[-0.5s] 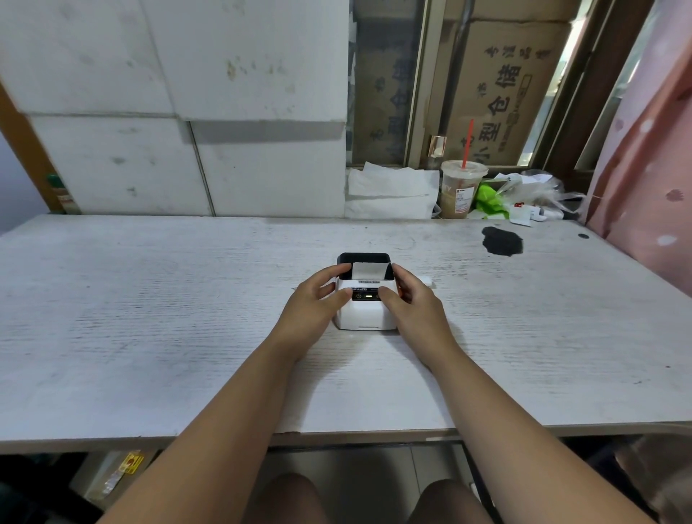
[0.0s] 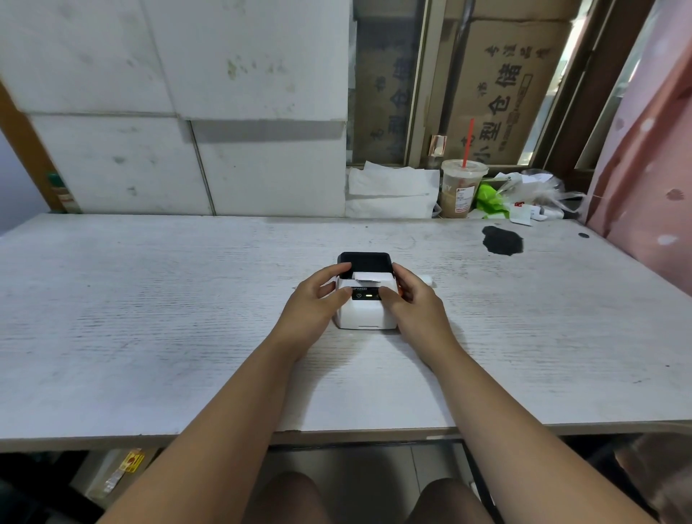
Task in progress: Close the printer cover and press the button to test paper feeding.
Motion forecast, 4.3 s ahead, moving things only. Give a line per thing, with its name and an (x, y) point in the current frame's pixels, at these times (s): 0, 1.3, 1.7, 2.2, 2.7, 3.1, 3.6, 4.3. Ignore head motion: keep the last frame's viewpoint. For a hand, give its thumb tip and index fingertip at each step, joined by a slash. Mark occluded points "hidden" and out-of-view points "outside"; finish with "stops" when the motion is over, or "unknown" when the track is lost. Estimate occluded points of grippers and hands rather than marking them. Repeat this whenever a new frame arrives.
right hand: (380, 289)/(381, 261) (375, 284)/(382, 258) (374, 284)/(382, 260) (371, 285)/(383, 262) (374, 284)/(385, 259) (374, 284)/(383, 259) (396, 279)/(386, 265) (405, 290)/(394, 282)

